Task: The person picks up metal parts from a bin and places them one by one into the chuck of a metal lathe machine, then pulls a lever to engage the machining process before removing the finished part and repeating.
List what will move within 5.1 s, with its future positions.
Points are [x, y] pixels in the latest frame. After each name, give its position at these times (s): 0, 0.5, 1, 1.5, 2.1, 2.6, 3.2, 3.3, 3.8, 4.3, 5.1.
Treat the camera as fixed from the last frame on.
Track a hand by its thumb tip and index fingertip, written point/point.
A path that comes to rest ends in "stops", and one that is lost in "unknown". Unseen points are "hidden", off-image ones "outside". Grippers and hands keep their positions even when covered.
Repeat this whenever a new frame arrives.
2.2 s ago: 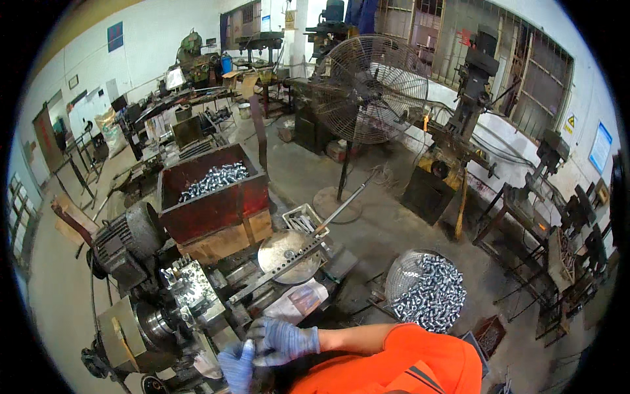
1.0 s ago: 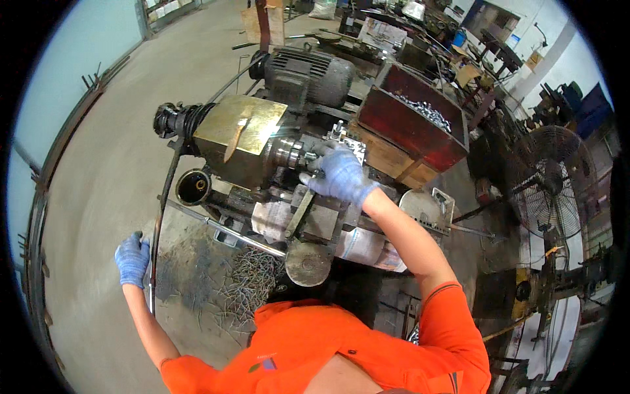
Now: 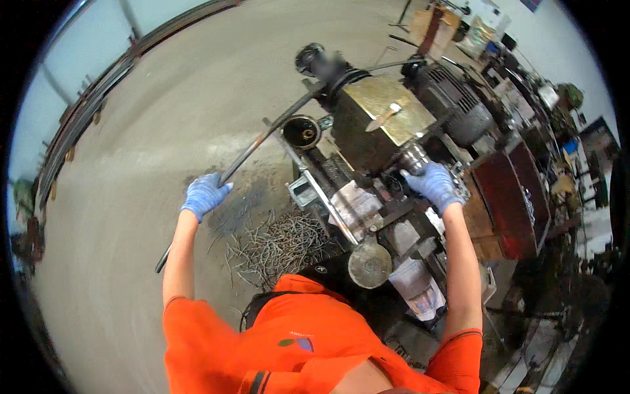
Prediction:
long bent chuck lever: [236, 165] [214, 125] [226, 134] stops
steel carriage feed lever on disc: hidden hidden hidden [495, 322] [478, 334] [441, 359] stops
lathe tool carriage block: [457, 182] [457, 182] [457, 182] [457, 182] [440, 198] stops
left hand: [230, 185]/[217, 185] [203, 131]/[201, 130] [272, 159]/[267, 153] [293, 180]/[291, 178] [264, 134]/[265, 141] [283, 136]/[281, 139] [286, 138]/[287, 142] stops
right hand: [403, 175]/[417, 172] [413, 176]/[426, 180] [466, 215]/[470, 215] [483, 311]/[486, 312] [474, 332]/[479, 336] outside outside outside outside outside outside

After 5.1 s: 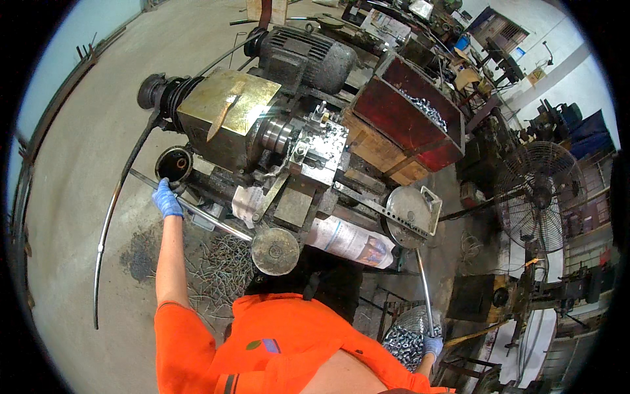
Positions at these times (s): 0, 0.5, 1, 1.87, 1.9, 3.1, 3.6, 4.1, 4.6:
steel carriage feed lever on disc: [425, 290] [425, 293] [423, 294] [420, 296] [420, 296] [419, 299] [421, 293] [447, 247] [458, 234]
left hand: [166, 177]/[168, 180] [167, 176]/[170, 179] [165, 178]/[169, 179] [162, 178]/[167, 178] [162, 177]/[167, 177] [162, 177]/[166, 176] [162, 177]/[167, 179] [167, 181]/[172, 182] [183, 206]/[180, 209]
right hand: [426, 335]/[435, 337] [426, 337]/[432, 342] [424, 338]/[431, 343] [419, 341]/[425, 346] [419, 341]/[425, 346] [415, 344]/[423, 348] [415, 324]/[424, 325] [452, 254]/[464, 251] [423, 267]/[433, 266]

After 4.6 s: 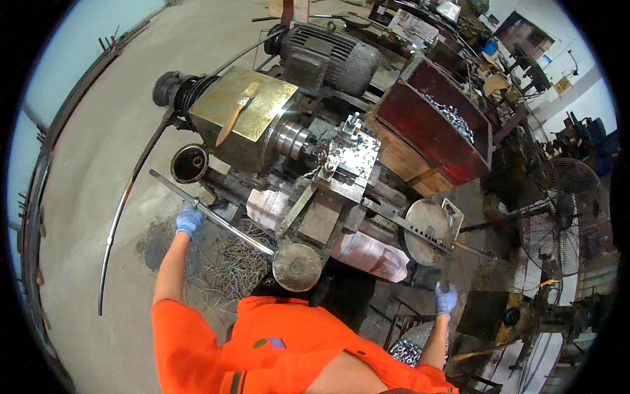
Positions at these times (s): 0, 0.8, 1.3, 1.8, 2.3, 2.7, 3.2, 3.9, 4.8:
small shiny metal part: [311, 150] [311, 150] [326, 144] [329, 147] [315, 145] [313, 145] [370, 134] hidden hidden
long bent chuck lever: [123, 202] [123, 202] [123, 202] [129, 202] [141, 205] [151, 202] [139, 219] stops
wooden-handled brush: [237, 112] [237, 112] [237, 112] [237, 112] [237, 112] [237, 112] [237, 112] [239, 116] [313, 158]
left hand: [200, 205]/[196, 207] [215, 220]/[212, 219] [121, 196]/[118, 189] [123, 194]/[126, 202] [145, 203]/[141, 213] [156, 215]/[149, 224] [168, 182]/[155, 165] [226, 134]/[222, 117] [307, 171]/[308, 162]
right hand: [439, 282]/[449, 282] [418, 237]/[420, 242] [320, 146]/[336, 150] [318, 144]/[328, 146] [295, 157]/[310, 158] [292, 158]/[313, 155] [362, 134]/[375, 138] [410, 230]/[418, 222] [417, 266]/[423, 261]

